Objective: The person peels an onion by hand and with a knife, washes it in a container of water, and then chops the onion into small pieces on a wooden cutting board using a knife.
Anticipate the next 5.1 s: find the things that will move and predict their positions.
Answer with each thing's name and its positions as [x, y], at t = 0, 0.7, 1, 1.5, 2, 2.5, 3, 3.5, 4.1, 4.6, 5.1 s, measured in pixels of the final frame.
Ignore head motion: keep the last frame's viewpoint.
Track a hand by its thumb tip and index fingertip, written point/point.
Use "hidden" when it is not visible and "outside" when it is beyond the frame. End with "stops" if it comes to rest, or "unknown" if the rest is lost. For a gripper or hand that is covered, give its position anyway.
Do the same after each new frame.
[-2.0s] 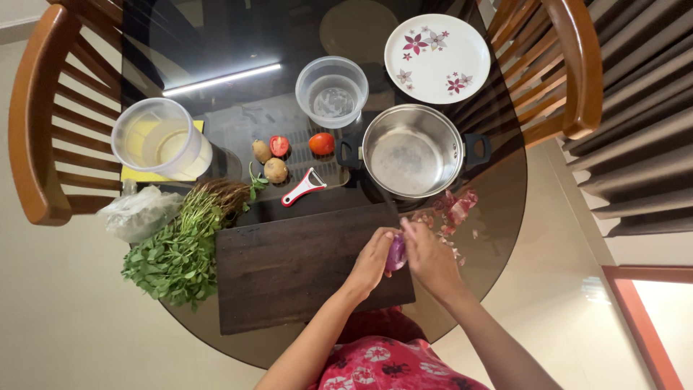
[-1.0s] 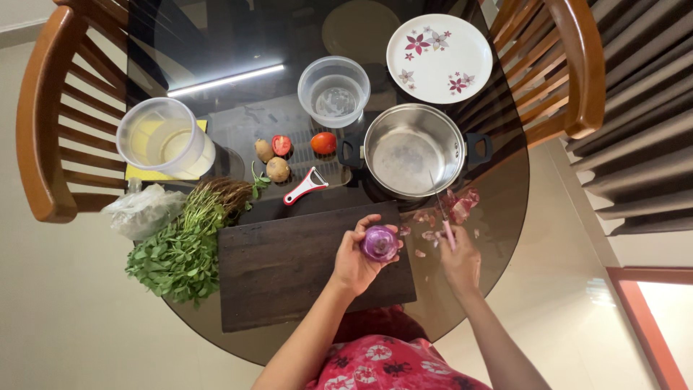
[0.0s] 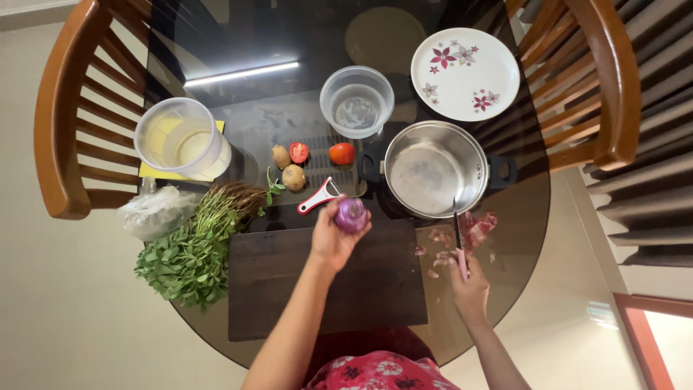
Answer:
peeled red onion: [350, 214] [341, 100] [354, 103] [355, 151] stops
pink-handled knife: [459, 249] [429, 267] [422, 272] [418, 275] [409, 279] [425, 280] [428, 287] [448, 286] [436, 284] [410, 189] [383, 157]
small clear plastic water container: [356, 102] [356, 102] [356, 102] [359, 111] [359, 134] stops
dark wooden cutting board: [326, 277] [326, 277] [326, 277] [326, 277] [326, 277] [326, 277] [333, 281] [343, 286] [349, 282] [352, 289] [352, 289]
left hand: [335, 205]/[346, 195] [354, 104]/[342, 90] [363, 118]/[358, 95] [365, 148]/[369, 140] [363, 172]/[368, 166] [311, 187]/[309, 173] [313, 224]/[310, 212] [321, 232]/[321, 221] [301, 237]/[305, 232] [329, 244]/[334, 241] [307, 241]/[311, 240]
right hand: [451, 260]/[455, 250] [428, 274]/[432, 265] [423, 279]/[426, 269] [419, 283]/[422, 273] [411, 288]/[413, 278] [424, 290]/[429, 279] [424, 298]/[430, 288] [443, 295]/[450, 287] [428, 295]/[440, 286] [408, 199]/[412, 190] [383, 158]/[391, 157]

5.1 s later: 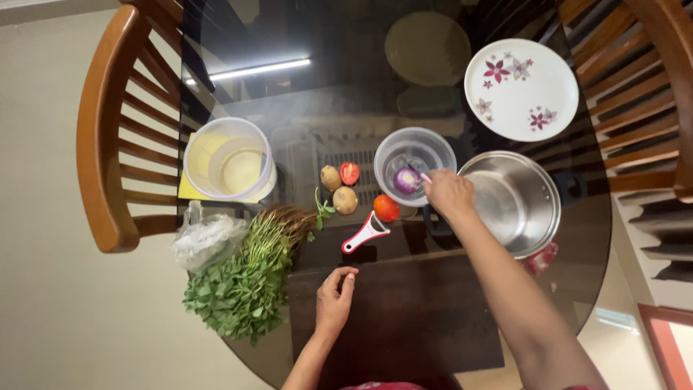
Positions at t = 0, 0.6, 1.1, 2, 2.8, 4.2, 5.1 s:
pink-handled knife: [422, 178] [429, 176] [457, 262] [449, 319] stops
left hand: [350, 275]/[353, 272] [352, 262]/[355, 259] [347, 269]/[349, 264] [396, 176]/[397, 166] [392, 158]/[392, 165] [394, 157]/[389, 164] [406, 161]/[402, 155]
right hand: [426, 182]/[435, 181] [430, 185]/[439, 186] [459, 275]/[465, 262] [435, 174]/[427, 168] [404, 151]/[403, 158] [403, 153]/[409, 155] [387, 200]/[396, 180]

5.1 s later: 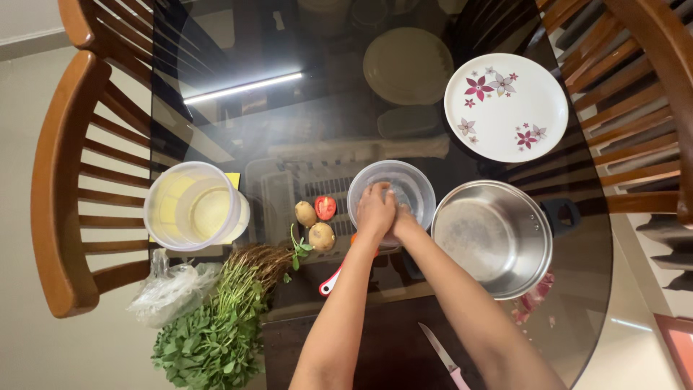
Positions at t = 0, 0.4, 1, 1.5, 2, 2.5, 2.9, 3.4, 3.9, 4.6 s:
left hand: [389, 192]/[386, 185] [387, 197]/[386, 191] [381, 198]/[382, 188] [370, 196]/[373, 185] stops
right hand: [377, 228]/[386, 204] [378, 213]/[382, 204] [374, 213]/[383, 205] [387, 193]/[387, 204] [372, 222]/[375, 207] [386, 201]/[385, 199] [373, 234]/[376, 223] [374, 223]/[374, 204] [371, 211]/[373, 212] [373, 208]/[370, 200]

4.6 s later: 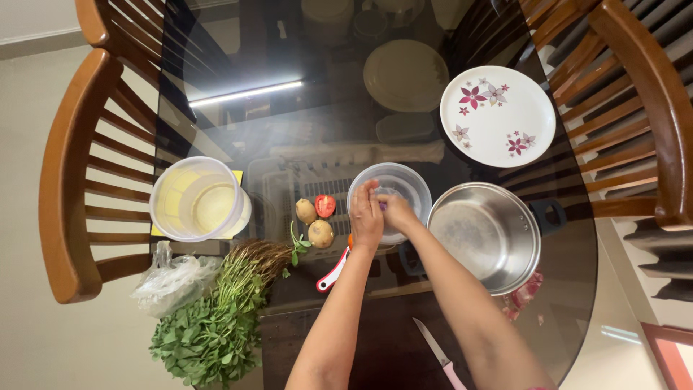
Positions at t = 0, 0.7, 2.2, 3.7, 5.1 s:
peeled red onion: [383, 206] [386, 191] [382, 220] [466, 332] [468, 353]
left hand: [371, 192]/[374, 182] [386, 191]/[385, 180] [376, 197]/[387, 205] [368, 318]/[369, 301] [377, 370]/[377, 362]
right hand: [373, 206]/[371, 199] [395, 178]/[389, 179] [387, 243]/[388, 238] [456, 335]/[463, 317] outside/[452, 367]

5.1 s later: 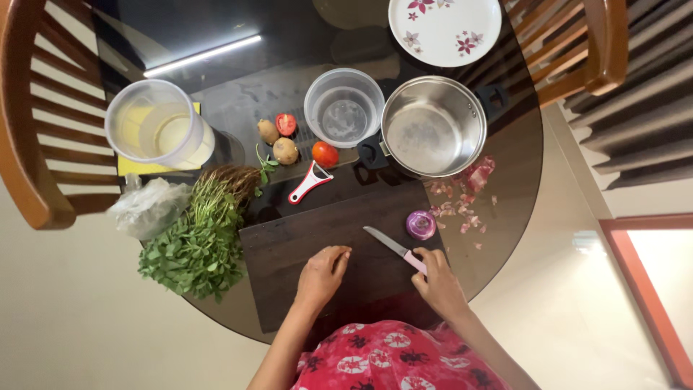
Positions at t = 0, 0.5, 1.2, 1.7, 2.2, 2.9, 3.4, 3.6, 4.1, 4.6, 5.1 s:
peeled red onion: [420, 225] [420, 225] [394, 224] [382, 226] [382, 226] [382, 226] [380, 227] stops
pink-handled knife: [405, 253] [473, 236] [464, 230] [428, 243] [468, 237] [443, 234] [450, 237] [451, 236] [443, 228] [463, 223] [448, 227]
left hand: [347, 253]/[348, 248] [371, 241]/[368, 221] [398, 244]/[389, 207] [387, 245]/[374, 211] [388, 244]/[374, 212] [392, 242]/[371, 207] [411, 210]/[401, 199] [416, 208]/[403, 195] [438, 234]/[437, 228] [426, 228]/[426, 227] [417, 219]/[426, 220]
right hand: [418, 274]/[418, 251] [465, 244]/[469, 240] [464, 242]/[465, 239] [427, 253]/[430, 248] [466, 243]/[470, 245] [448, 248]/[452, 235] [457, 250]/[460, 237] [458, 249]/[462, 236] [449, 239]/[450, 225] [463, 233]/[468, 222] [432, 227]/[436, 217]

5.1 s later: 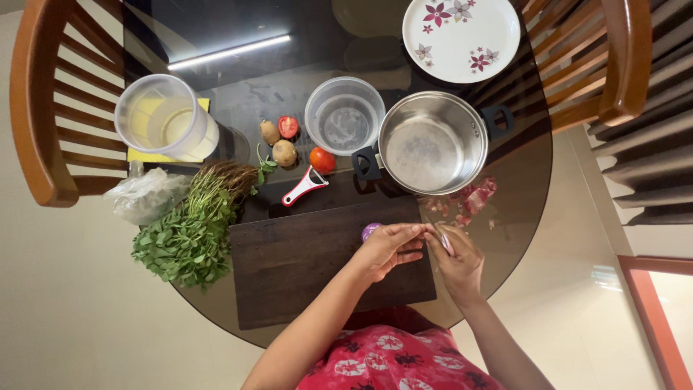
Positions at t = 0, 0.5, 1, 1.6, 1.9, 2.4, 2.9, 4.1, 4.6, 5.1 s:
pink-handled knife: [443, 237] [438, 236] [455, 227] [452, 231] [386, 246] [379, 247] [378, 248] stops
left hand: [415, 227]/[424, 229] [413, 224]/[427, 230] [380, 223]/[391, 221] [380, 255]/[370, 224] [368, 246]/[351, 221] [369, 243]/[351, 221] [369, 245]/[351, 222] [350, 196]/[344, 192] [358, 198]/[352, 197] [362, 201]/[354, 196]
right hand: [429, 236]/[433, 226] [430, 237]/[432, 224] [452, 236]/[459, 239] [449, 242]/[460, 225] [389, 253]/[391, 247] [382, 256]/[389, 257] [380, 255]/[392, 258] [375, 255]/[389, 263] stops

